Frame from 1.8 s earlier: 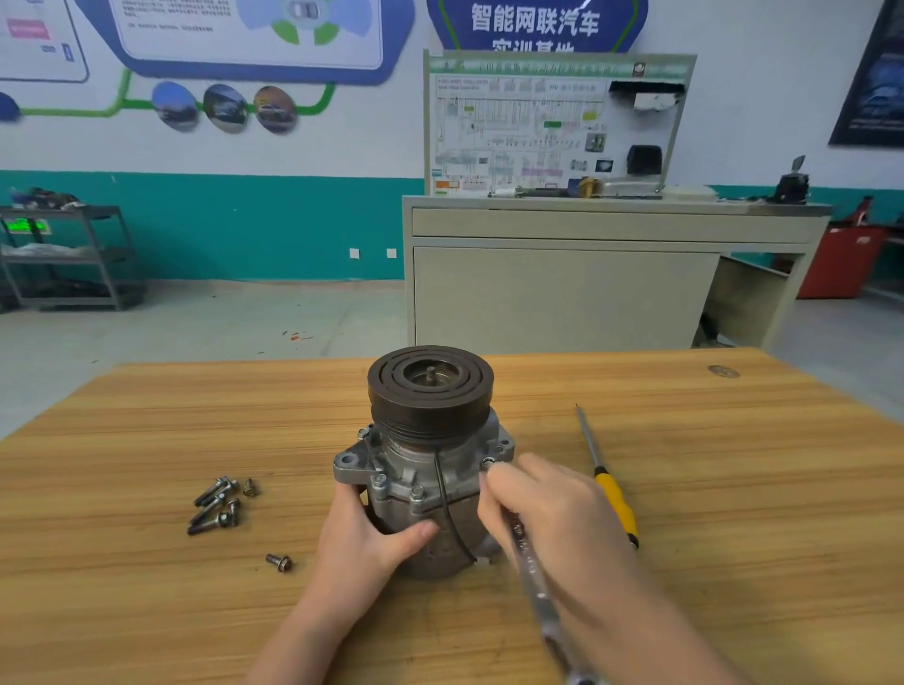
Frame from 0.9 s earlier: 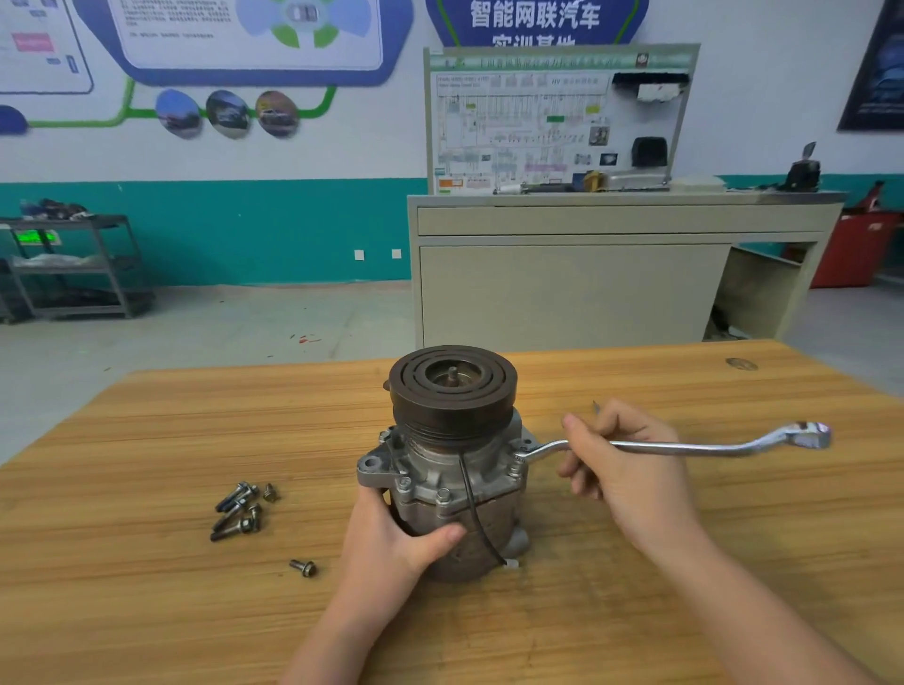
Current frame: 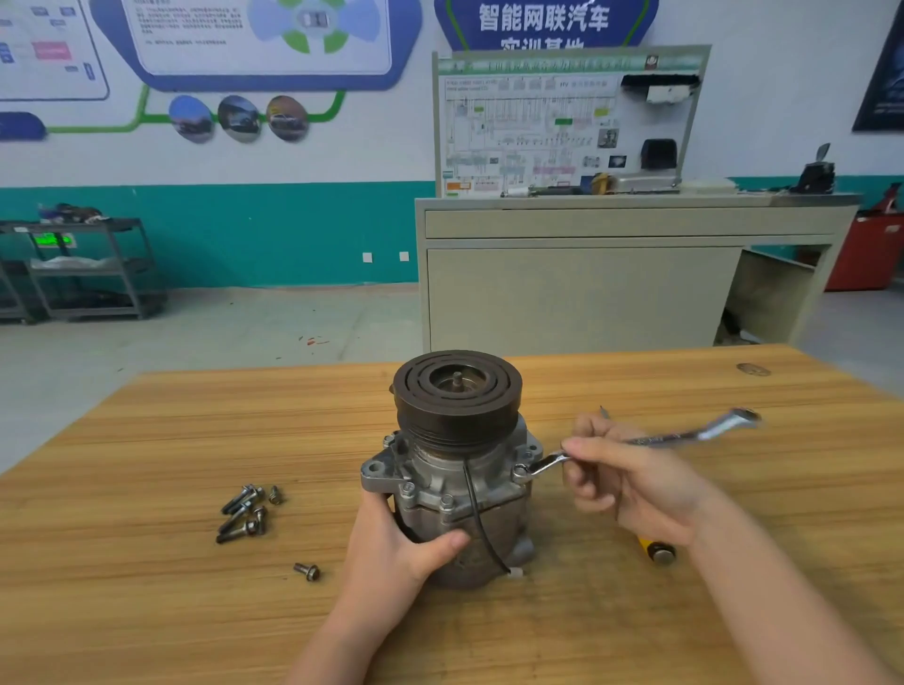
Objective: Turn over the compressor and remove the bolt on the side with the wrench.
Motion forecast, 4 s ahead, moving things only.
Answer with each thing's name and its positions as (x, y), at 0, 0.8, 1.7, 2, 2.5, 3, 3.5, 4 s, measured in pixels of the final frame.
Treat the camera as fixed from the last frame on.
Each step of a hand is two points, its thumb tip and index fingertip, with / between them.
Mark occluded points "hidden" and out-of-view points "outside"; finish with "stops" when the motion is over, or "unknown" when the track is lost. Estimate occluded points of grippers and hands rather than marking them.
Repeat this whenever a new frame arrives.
silver offset ring wrench: (636, 442) (672, 472) (599, 425) (643, 433) (609, 518) (578, 561) (660, 436) (674, 445)
left hand: (473, 542)/(413, 457) (474, 541)/(417, 465) (475, 540)/(416, 463) (479, 540)/(417, 462) (481, 540)/(418, 454) (484, 541)/(418, 459) (482, 537)/(424, 466) (498, 531)/(437, 468)
right hand: (548, 455)/(580, 449) (555, 433)/(590, 469) (546, 442)/(572, 438) (568, 414)/(609, 428) (517, 450)/(552, 485) (515, 470)/(550, 509) (576, 416)/(621, 429) (569, 422)/(599, 449)

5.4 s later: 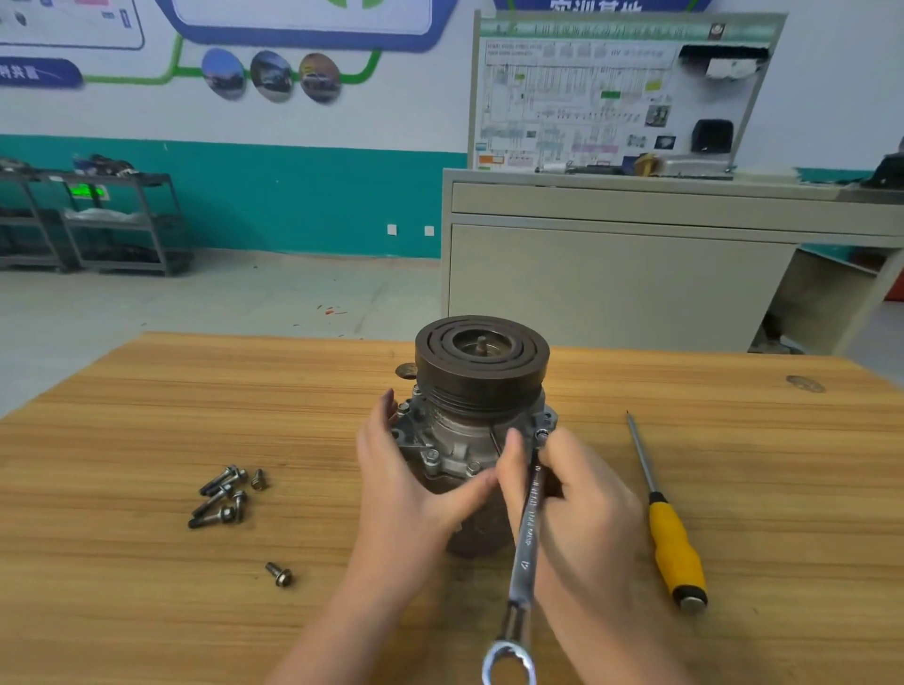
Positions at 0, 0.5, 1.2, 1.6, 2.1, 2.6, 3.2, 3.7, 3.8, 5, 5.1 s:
metal compressor with pulley: (476, 436) (479, 437) (475, 437) (474, 437) (469, 445) (473, 449) stops
silver offset ring wrench: (527, 544) (681, 432) (673, 522) (664, 514) (729, 494) (670, 529) (634, 409) (690, 406) (664, 425) (684, 453) (597, 494)
steel housing bolt: (541, 436) (543, 439) (542, 439) (540, 441) (538, 445) (538, 452) (541, 435) (533, 452) (529, 460) (525, 468) (530, 459)
left hand: (509, 480)/(394, 379) (501, 481)/(386, 381) (503, 497)/(385, 387) (499, 499)/(381, 385) (503, 497)/(386, 380) (511, 491)/(385, 377) (486, 461)/(379, 368) (484, 473)/(374, 371) (485, 475)/(374, 372) (487, 468)/(387, 377) (491, 466)/(387, 378)
right hand: (507, 439)/(538, 499) (587, 405)/(612, 423) (560, 418)/(600, 461) (545, 443)/(546, 475) (651, 390)/(596, 431) (564, 420)/(573, 477) (576, 375)/(578, 394) (614, 394)/(608, 407) (578, 416)/(573, 425) (614, 412)/(594, 433) (519, 461)/(517, 458)

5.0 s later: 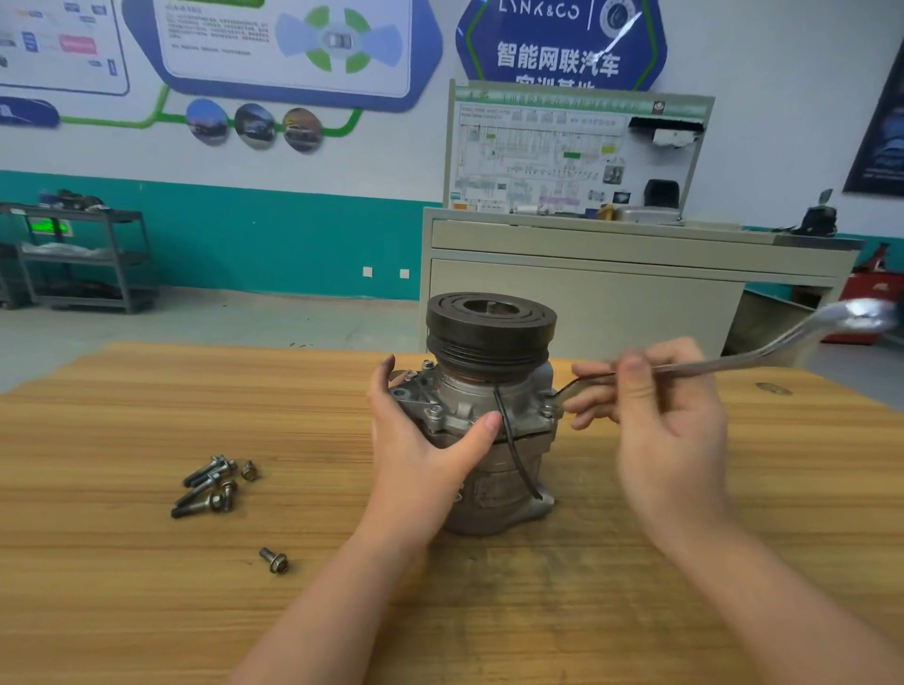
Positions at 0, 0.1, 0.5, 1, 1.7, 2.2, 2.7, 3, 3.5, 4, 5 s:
silver offset ring wrench: (706, 366) (626, 417) (671, 390) (712, 350) (553, 477) (603, 367) (697, 346) (539, 480) (634, 367) (601, 393) (623, 393)
left hand: (506, 421)/(399, 344) (509, 422)/(399, 345) (501, 418)/(398, 343) (504, 422)/(406, 347) (507, 425)/(407, 350) (506, 423)/(408, 345) (507, 423)/(408, 344) (507, 427)/(410, 349) (505, 423)/(408, 346) (504, 422)/(409, 343) (484, 410)/(400, 340)
right hand: (636, 339)/(619, 360) (547, 393)/(544, 393) (640, 376)/(640, 373) (667, 327)/(653, 350) (524, 425)/(539, 418) (589, 353)/(593, 357) (647, 333)/(626, 349) (529, 429)/(528, 419) (613, 361)/(612, 359) (518, 403)/(538, 403) (526, 409)/(547, 412)

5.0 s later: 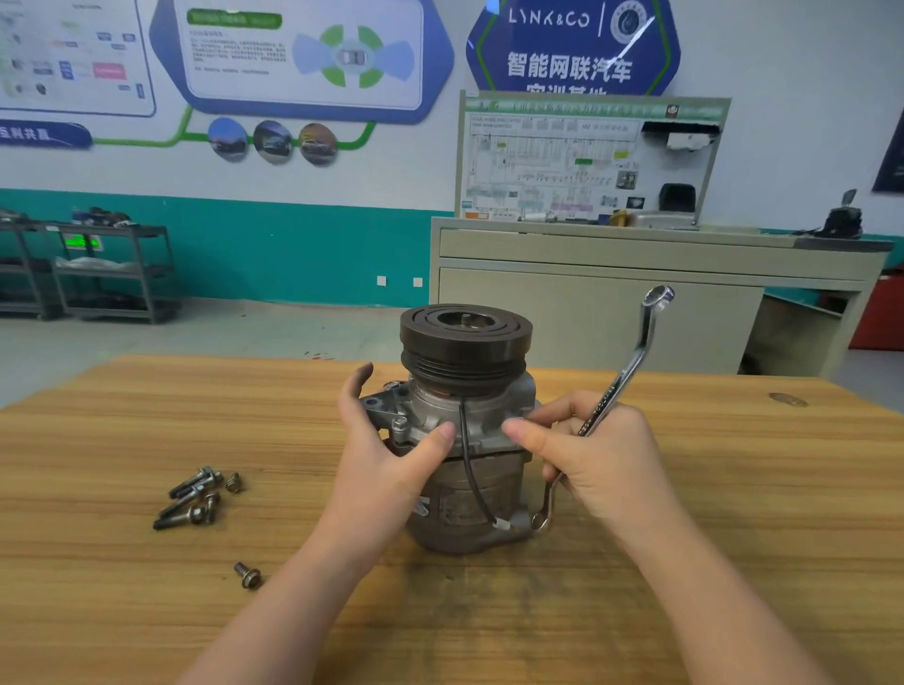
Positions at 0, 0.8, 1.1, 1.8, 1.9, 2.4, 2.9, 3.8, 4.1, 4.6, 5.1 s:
silver offset ring wrench: (600, 408) (586, 417) (587, 417) (592, 418) (589, 417) (598, 416) (590, 421) (592, 422) (592, 422) (630, 407) (589, 429)
steel housing bolt: (524, 421) (521, 420) (522, 419) (522, 417) (521, 415) (521, 419) (522, 416) (521, 415) (523, 414) (535, 405) (477, 419)
left hand: (454, 425)/(375, 354) (456, 429)/(371, 346) (458, 433)/(375, 348) (455, 431)/(373, 350) (456, 431)/(374, 350) (458, 430)/(373, 348) (458, 430)/(373, 348) (457, 429)/(373, 349) (457, 430)/(375, 348) (465, 425)/(382, 342) (473, 428)/(478, 446)
right hand: (500, 425)/(524, 427) (499, 419)/(517, 414) (501, 417)/(517, 414) (510, 415)/(515, 415) (511, 415)/(510, 410) (520, 416)/(515, 414) (511, 416)/(516, 415) (510, 416)/(519, 416) (511, 416)/(518, 414) (533, 386)/(528, 382) (495, 423)/(474, 398)

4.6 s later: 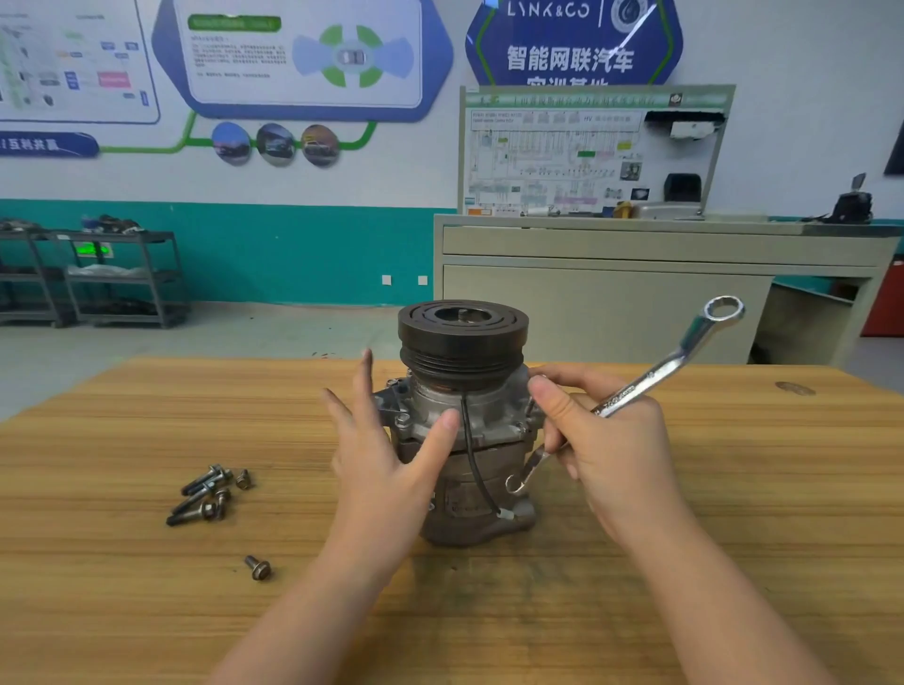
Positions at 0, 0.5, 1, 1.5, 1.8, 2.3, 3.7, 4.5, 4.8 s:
metal compressor with pulley: (465, 424) (464, 421) (464, 421) (464, 421) (464, 421) (459, 421) (427, 444) stops
silver offset ring wrench: (624, 395) (582, 418) (619, 406) (640, 401) (625, 405) (650, 421) (635, 455) (561, 345) (636, 348)
steel housing bolt: (533, 397) (475, 411) hidden hidden hidden (227, 505) stops
left hand: (463, 417)/(381, 339) (469, 419)/(475, 437) (274, 497)/(253, 494) (263, 476)/(271, 451) (284, 442)/(278, 422) (380, 394)/(414, 370) (366, 397)/(366, 367) (368, 404)/(367, 367) (370, 405)/(366, 370)
right hand: (530, 378)/(524, 374) (490, 413)/(470, 390) (569, 358)/(535, 374) (591, 383)/(593, 343) (573, 364)/(564, 367) (588, 381)/(591, 394) (572, 394)/(591, 401) (563, 332)/(555, 339) (589, 348)/(581, 349)

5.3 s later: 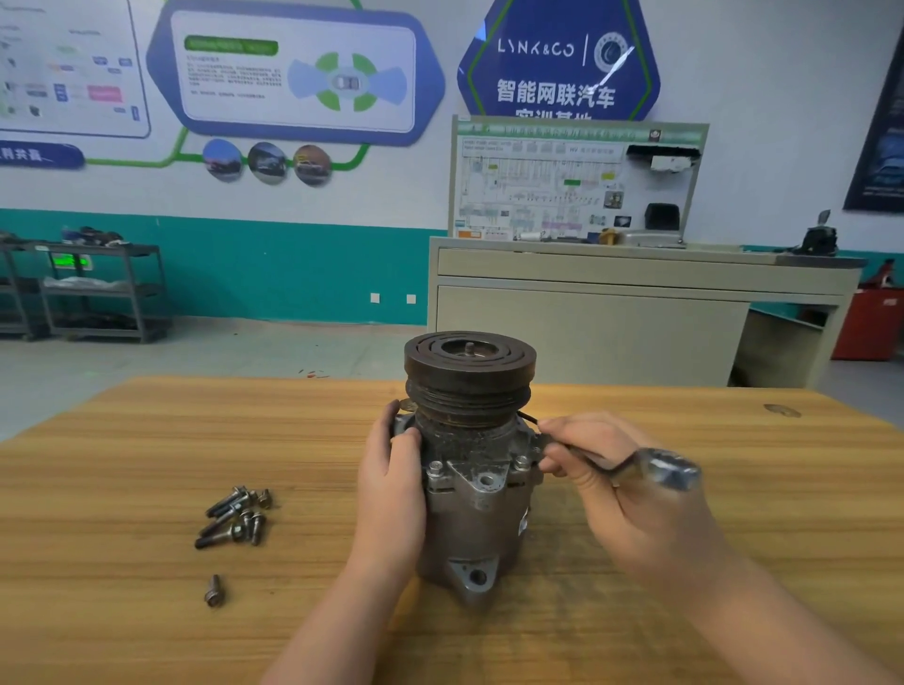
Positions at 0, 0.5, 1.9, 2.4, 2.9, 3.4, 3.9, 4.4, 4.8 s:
silver offset ring wrench: (600, 463) (700, 462) (636, 444) (693, 426) (612, 380) (567, 484) (626, 405) (653, 391) (665, 421)
left hand: (406, 426)/(399, 390) (406, 424)/(401, 389) (411, 429)/(401, 389) (411, 418)/(401, 387) (404, 420)/(399, 389) (405, 418)/(400, 390) (405, 419)/(400, 389) (405, 418)/(408, 391) (392, 400)/(432, 393)
right hand: (552, 443)/(542, 427) (637, 426)/(633, 427) (564, 420)/(552, 426) (650, 407)/(663, 398) (613, 366)/(605, 374) (530, 463)/(533, 447) (604, 398)/(606, 392) (642, 379)/(628, 387) (598, 400)/(575, 412)

